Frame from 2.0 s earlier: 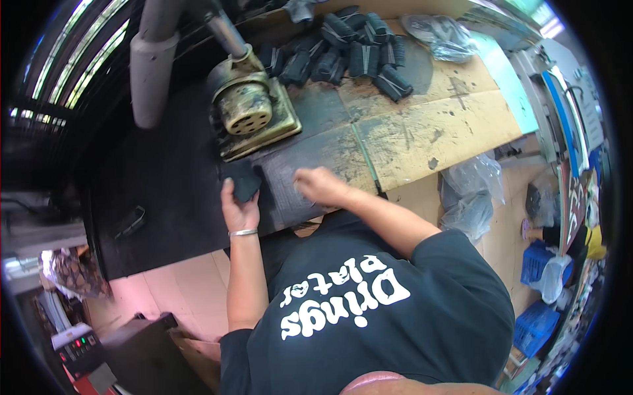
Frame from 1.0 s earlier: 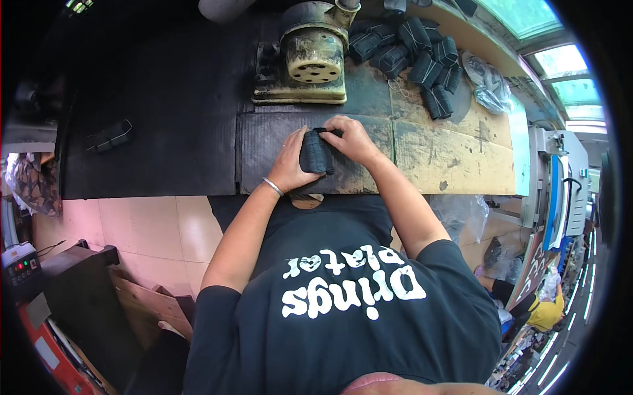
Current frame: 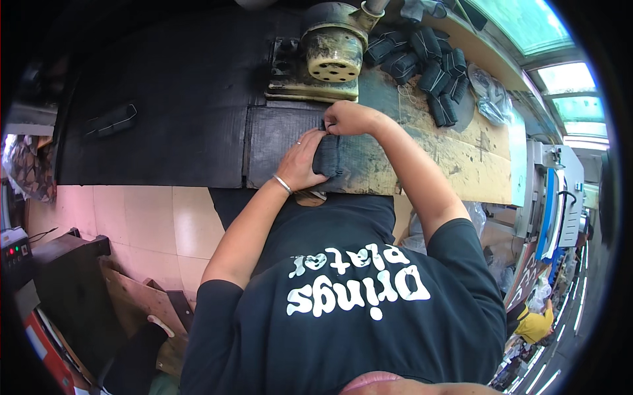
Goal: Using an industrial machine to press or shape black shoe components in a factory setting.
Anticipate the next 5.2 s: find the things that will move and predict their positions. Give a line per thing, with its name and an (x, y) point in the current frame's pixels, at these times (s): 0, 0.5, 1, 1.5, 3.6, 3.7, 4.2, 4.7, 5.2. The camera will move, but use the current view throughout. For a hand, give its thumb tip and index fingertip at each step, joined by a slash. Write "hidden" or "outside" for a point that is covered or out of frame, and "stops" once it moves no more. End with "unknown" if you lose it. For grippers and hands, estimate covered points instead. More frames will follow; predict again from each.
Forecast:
thick stack of black shoe pieces: (327, 156) (325, 152) (325, 148) (348, 125) (349, 115) stops
thin stack of black shoe pieces: hidden hidden hidden hidden (347, 148) (340, 154) (289, 151) (290, 151) (293, 159)
left hand: (326, 174)/(325, 131) (323, 174)/(321, 129) (329, 170)/(317, 124) (346, 147)/(337, 104) (335, 155)/(336, 124) (325, 160)/(331, 136) (283, 163)/(277, 138) (281, 162)/(280, 143) (278, 165)/(284, 149)
right hand: (327, 129)/(328, 124) (317, 125)/(313, 125) (335, 138)/(329, 121) (354, 151)/(360, 108) (356, 155)/(361, 139) (348, 163)/(349, 145) (301, 161)/(295, 133) (304, 157)/(297, 130) (305, 151)/(298, 146)

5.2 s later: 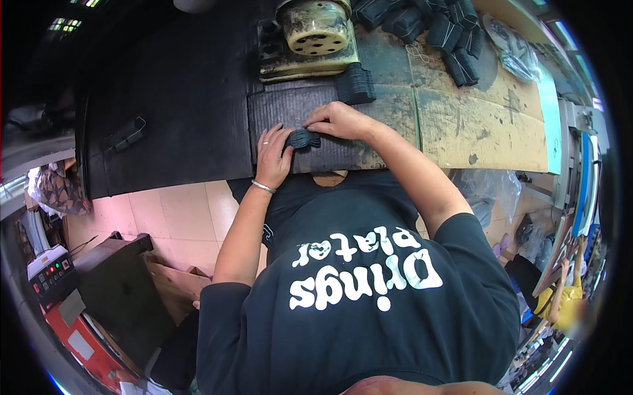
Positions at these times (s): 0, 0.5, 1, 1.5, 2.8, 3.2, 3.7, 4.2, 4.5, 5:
thin stack of black shoe pieces: (303, 139) (304, 139) (302, 126) (303, 134) (301, 121) (303, 121) (298, 124) (293, 116) (261, 101) (178, 31)
left hand: (290, 147)/(292, 131) (290, 148)/(292, 130) (292, 138)/(287, 124) (302, 149)/(293, 126) (298, 139)/(294, 125) (292, 133)/(285, 111) (280, 135)/(285, 119) (281, 135)/(283, 122) (249, 119)/(254, 108) (176, 47)/(176, 46)
right hand: (313, 130)/(306, 126) (313, 130)/(306, 123) (336, 145)/(331, 140) (319, 138)/(318, 132) (312, 135)/(311, 102) (314, 130)/(310, 115) (309, 131)/(304, 123) (299, 126)/(303, 115) (300, 108)/(295, 99) (318, 131)/(311, 128)

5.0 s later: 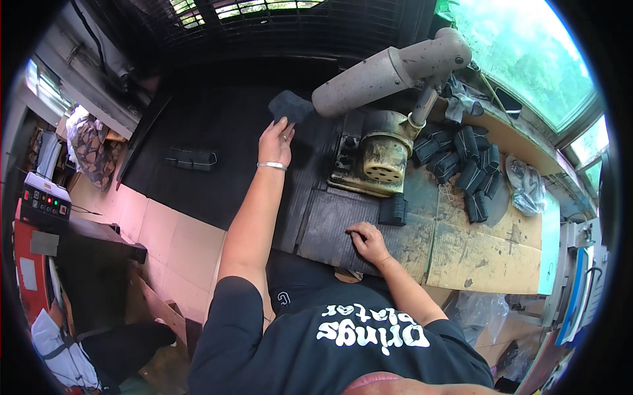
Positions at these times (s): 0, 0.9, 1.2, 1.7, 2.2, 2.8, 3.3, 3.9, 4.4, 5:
thin stack of black shoe pieces: (290, 107) (299, 99) (296, 102) (294, 104) (293, 107) (308, 143) (296, 117) (305, 109) (312, 121) (319, 125)
left hand: (283, 119)/(282, 118) (295, 112)/(295, 110) (291, 116)/(292, 112) (286, 119)/(287, 117) (287, 123)/(289, 117) (296, 156)/(300, 144) (289, 130)/(291, 120) (295, 124)/(296, 114) (301, 133)/(304, 125) (305, 137)/(309, 128)
right hand: (356, 235)/(351, 231) (357, 233)/(353, 230) (357, 233)/(352, 230) (357, 232)/(353, 229) (357, 234)/(353, 230) (332, 162)/(326, 141) (312, 147)/(313, 122) (321, 144)/(321, 116) (328, 155)/(327, 130) (334, 160)/(334, 137)

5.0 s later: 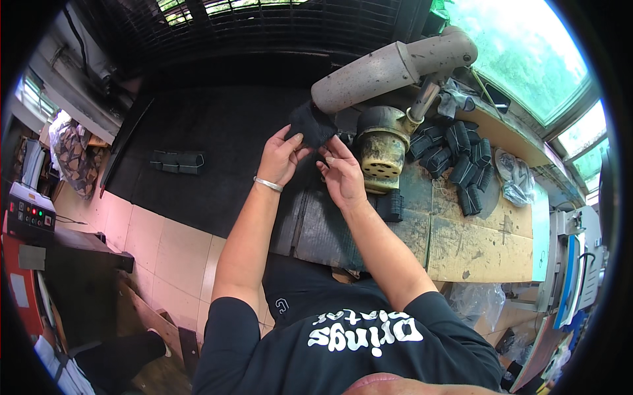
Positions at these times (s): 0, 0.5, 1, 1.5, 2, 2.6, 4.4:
thin stack of black shoe pieces: (313, 123) (300, 106) (294, 98) (304, 111) (314, 121) (304, 107) (306, 111)
left hand: (299, 136)/(303, 127) (289, 120)/(293, 111) (287, 111)/(289, 103) (294, 123)/(296, 114) (302, 131)/(305, 120) (294, 118)/(299, 110) (303, 125)/(302, 108)
right hand: (330, 159)/(328, 135) (324, 145)/(323, 120) (350, 219)/(344, 209) (353, 224)/(345, 217) stops

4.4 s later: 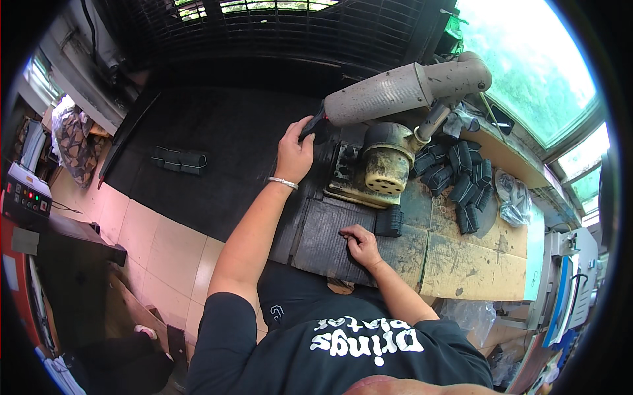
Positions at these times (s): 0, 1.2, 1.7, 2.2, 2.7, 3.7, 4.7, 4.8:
thin stack of black shoe pieces: (315, 121) (312, 141) (311, 133) (318, 125) (316, 121) (309, 102) (341, 228) (340, 227)
left hand: (311, 135)/(311, 118) (305, 152)/(306, 134) (305, 146)/(306, 128) (317, 135)/(317, 117) (314, 135)/(312, 121) (305, 114)/(304, 106) (329, 234)/(338, 218) (329, 235)/(338, 217)
right hand: (352, 238)/(344, 232) (352, 238)/(344, 232) (352, 238)/(344, 232) (352, 238)/(344, 232) (352, 237)/(344, 232) (352, 238)/(344, 232) (343, 237)/(343, 213) (342, 237)/(342, 215)

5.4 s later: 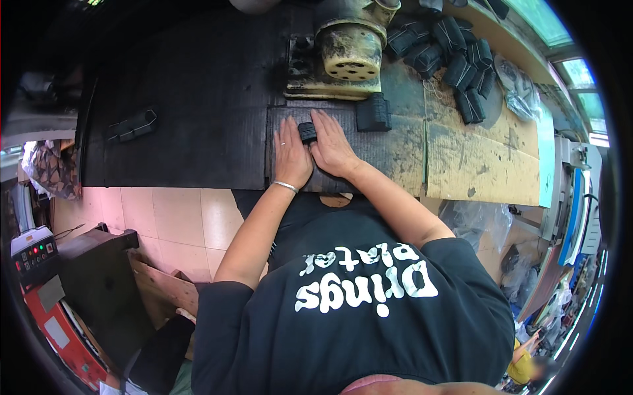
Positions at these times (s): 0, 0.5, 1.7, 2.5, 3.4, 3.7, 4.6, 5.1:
thin stack of black shoe pieces: (308, 132) (302, 127) (253, 57) (241, 10) (238, 18) (251, 29) (237, 29) (265, 34)
left hand: (303, 146)/(290, 118) (293, 138)/(291, 121) (247, 79)/(242, 58) (250, 32)/(243, 16) (241, 42)/(233, 24) (261, 38)/(250, 21) (235, 56)/(225, 37) (253, 49)/(248, 30)
right hand: (314, 145)/(315, 112) (316, 133)/(315, 115) (325, 140)/(320, 134) stops

